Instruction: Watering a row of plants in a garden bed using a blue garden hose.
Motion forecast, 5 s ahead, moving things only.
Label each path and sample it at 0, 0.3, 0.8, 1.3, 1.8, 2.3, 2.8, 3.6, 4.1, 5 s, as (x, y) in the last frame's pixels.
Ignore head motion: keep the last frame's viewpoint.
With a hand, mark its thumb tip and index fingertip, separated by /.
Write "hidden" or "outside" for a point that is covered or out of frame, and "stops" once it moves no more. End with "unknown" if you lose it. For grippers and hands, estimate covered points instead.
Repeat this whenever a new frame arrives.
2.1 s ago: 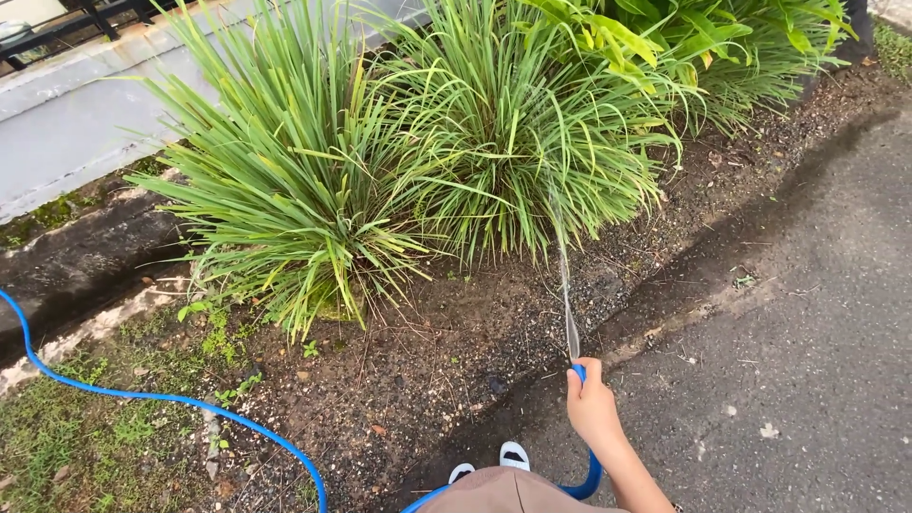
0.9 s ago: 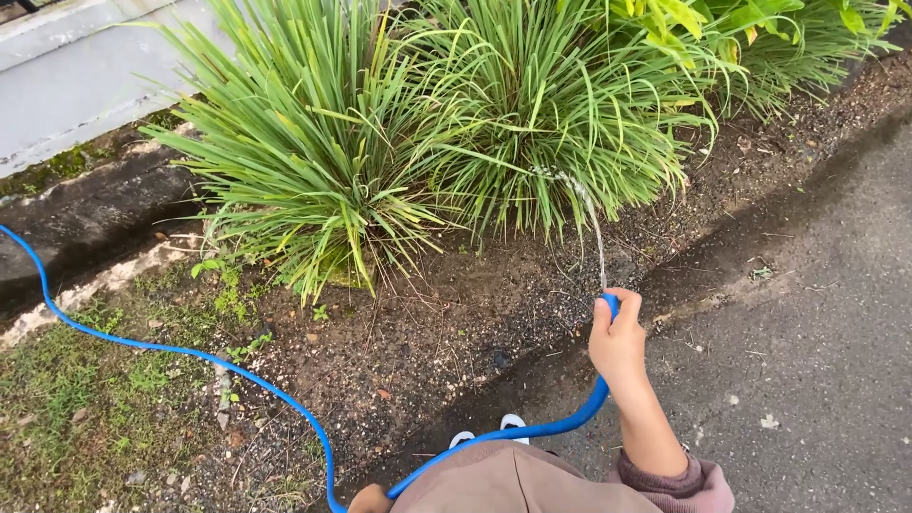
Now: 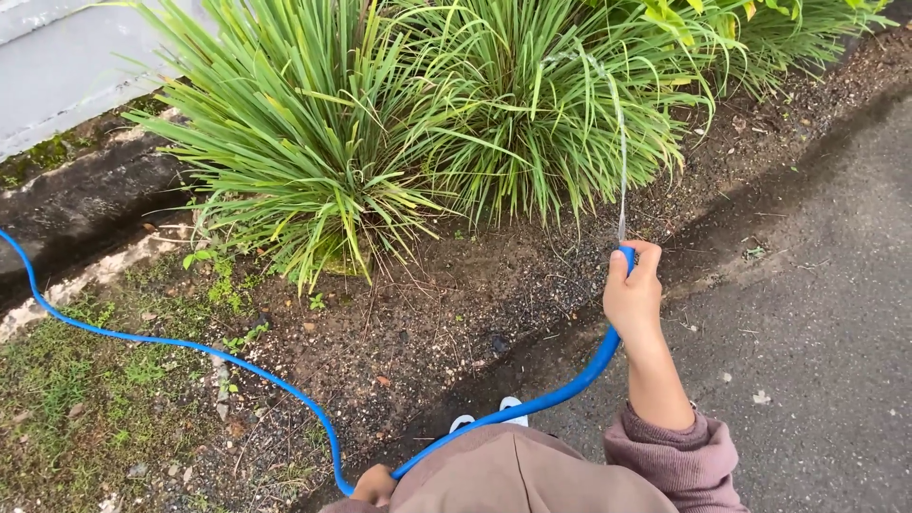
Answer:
blue garden hose: (325, 422) (325, 419) (328, 415) (331, 415) (327, 419) (323, 423) (321, 430) (297, 444) (290, 449) (268, 471)
left hand: (396, 485)/(396, 492) (396, 482)/(395, 489) (398, 479)/(397, 486) (398, 479)/(399, 486) (397, 482)/(396, 489) (395, 487)/(392, 494) (392, 493)/(392, 498) (384, 511)/outside outside outside
right hand: (620, 255)/(625, 250) (624, 257)/(628, 255) (622, 264)/(625, 260) (612, 277)/(617, 272) (598, 279)/(601, 272) (583, 279)/(589, 271) (566, 280)/(570, 273) (485, 305)/(488, 293) (480, 309)/(482, 297) (442, 331)/(447, 318)

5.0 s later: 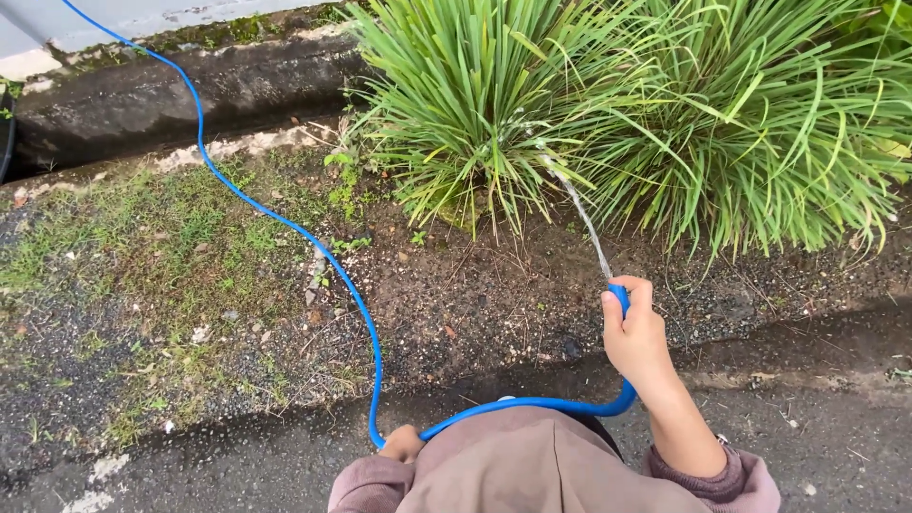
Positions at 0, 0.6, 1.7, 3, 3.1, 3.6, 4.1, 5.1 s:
blue garden hose: (378, 356) (364, 364) (394, 328) (412, 320) (412, 321) (408, 322) (410, 322) (425, 320)
left hand: (424, 446)/(422, 451) (419, 459)/(414, 464) (446, 439)/(440, 444) (452, 435)/(454, 442) (453, 436)/(454, 442) (452, 438)/(453, 445) (453, 436)/(453, 443) (458, 430)/(452, 437)
right hand: (610, 297)/(613, 287) (592, 279)/(598, 269) (624, 262)/(624, 257) (635, 288)/(632, 280) (648, 279)/(646, 272) (648, 274)/(647, 265) (647, 278)/(644, 271) (663, 283)/(661, 274)

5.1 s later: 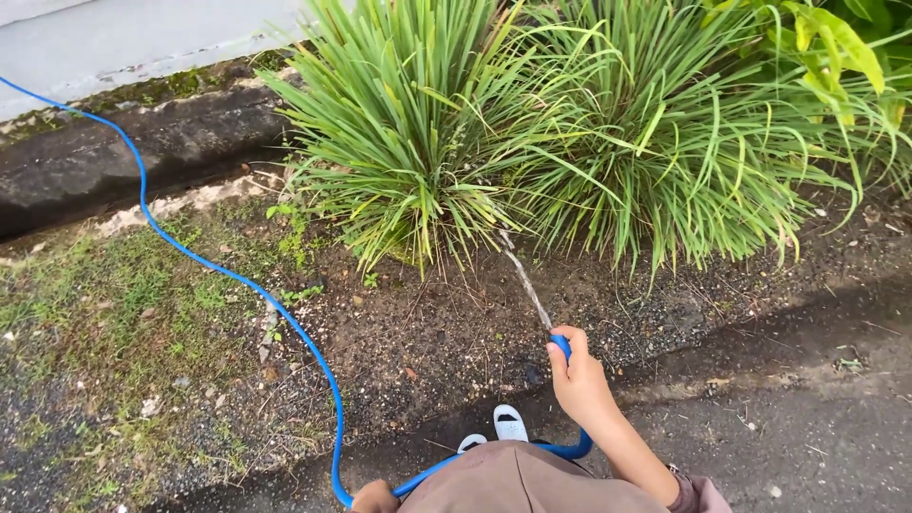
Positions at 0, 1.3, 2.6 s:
blue garden hose: (338, 399) (354, 403) (299, 359)
left hand: (394, 501)/(390, 508) (411, 479)/(413, 481) (346, 457)/(336, 446)
right hand: (553, 348)/(554, 336) (590, 307)/(592, 300) (463, 268)/(469, 263)

